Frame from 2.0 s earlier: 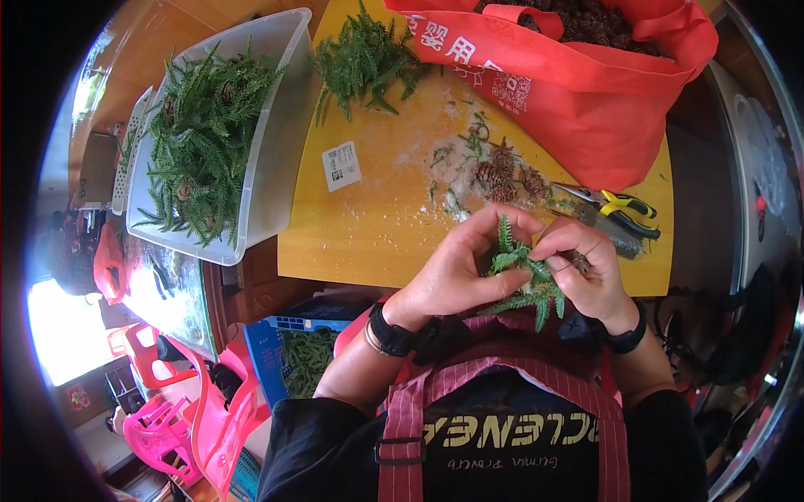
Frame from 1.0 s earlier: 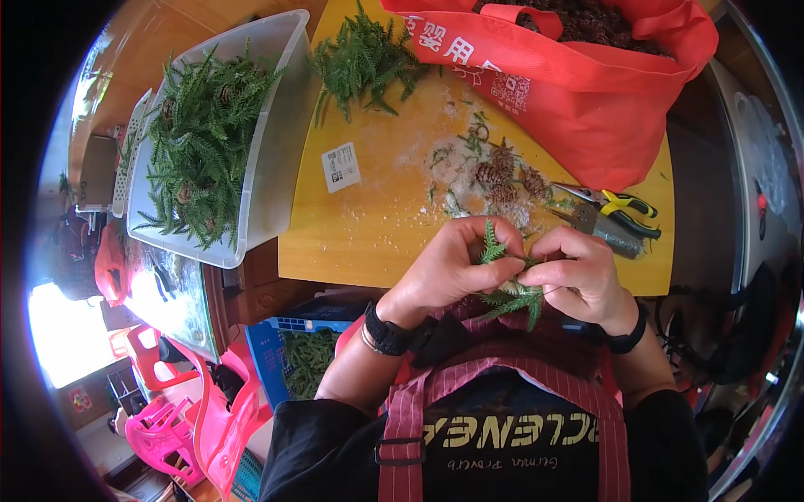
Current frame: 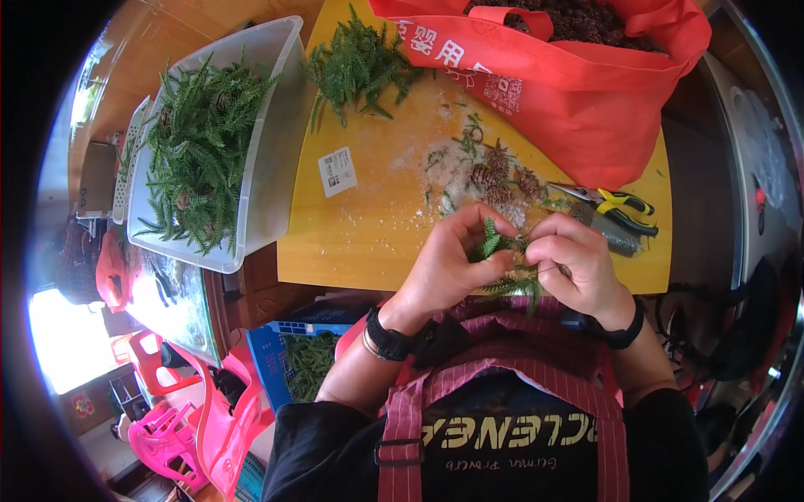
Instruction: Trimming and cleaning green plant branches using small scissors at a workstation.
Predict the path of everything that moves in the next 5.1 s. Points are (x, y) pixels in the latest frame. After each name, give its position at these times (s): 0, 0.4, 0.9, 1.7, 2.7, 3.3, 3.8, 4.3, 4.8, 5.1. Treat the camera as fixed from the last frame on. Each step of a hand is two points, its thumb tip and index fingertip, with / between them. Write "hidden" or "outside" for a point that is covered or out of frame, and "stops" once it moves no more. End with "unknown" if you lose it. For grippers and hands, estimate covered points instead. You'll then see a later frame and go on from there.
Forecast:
green fir sprig: (509, 264) (510, 256) (505, 242) (504, 239) (512, 249) (514, 253) (521, 257) (529, 268) (522, 265) (513, 256)
small wired pine cone: hidden (572, 263) (569, 252) (521, 256) (529, 246) (528, 245) (529, 251) (536, 260) (531, 255) (530, 254)
left hand: (510, 260)/(506, 234) (506, 245)/(504, 231) (491, 225)/(489, 217) (492, 234)/(492, 224) (509, 244)/(509, 227) (511, 237)/(512, 221) (512, 239)/(515, 228) (523, 255)/(526, 244) (518, 246)/(522, 237) (507, 237)/(511, 226)
right hand: (542, 261)/(533, 260) (546, 252)/(540, 254) (563, 259)/(541, 222) (516, 274)/(530, 246) (526, 263)/(535, 214) (525, 262)/(536, 213) (536, 261)/(539, 217) (541, 245)/(536, 223) (539, 239)/(548, 231) (534, 234)/(549, 231)

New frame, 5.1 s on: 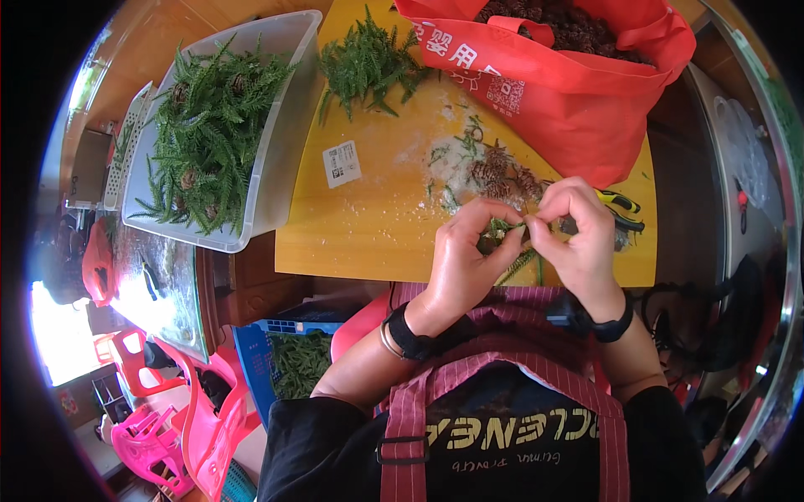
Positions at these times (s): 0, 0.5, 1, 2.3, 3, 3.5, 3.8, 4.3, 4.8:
green fir sprig: (513, 245) (523, 256) (522, 255) (505, 274) (504, 297) (509, 237) (490, 223) (509, 275) (510, 280)
small wired pine cone: (528, 243) (527, 243) hidden (495, 261) (500, 288) hidden hidden hidden hidden
yellow and black needle-nose pliers: (611, 200) (611, 200) (611, 200) (621, 208) (585, 268) (586, 241) (576, 241) (577, 201) (547, 183)
left hand: (507, 228)/(510, 217) (512, 234)/(514, 226) (511, 236)/(511, 227) (489, 241)/(491, 238) (503, 269)/(506, 263) (500, 227)/(499, 214) (484, 213)/(483, 201) (499, 246)/(504, 239) (511, 262)/(513, 251)
right hand: (532, 224)/(546, 220) (544, 233)/(539, 225) (545, 229)/(543, 218) (637, 229)/(642, 223) (595, 297)/(624, 273) (590, 268)/(620, 260) (583, 270)/(609, 266) (591, 229)/(599, 212) (539, 266)/(545, 252)

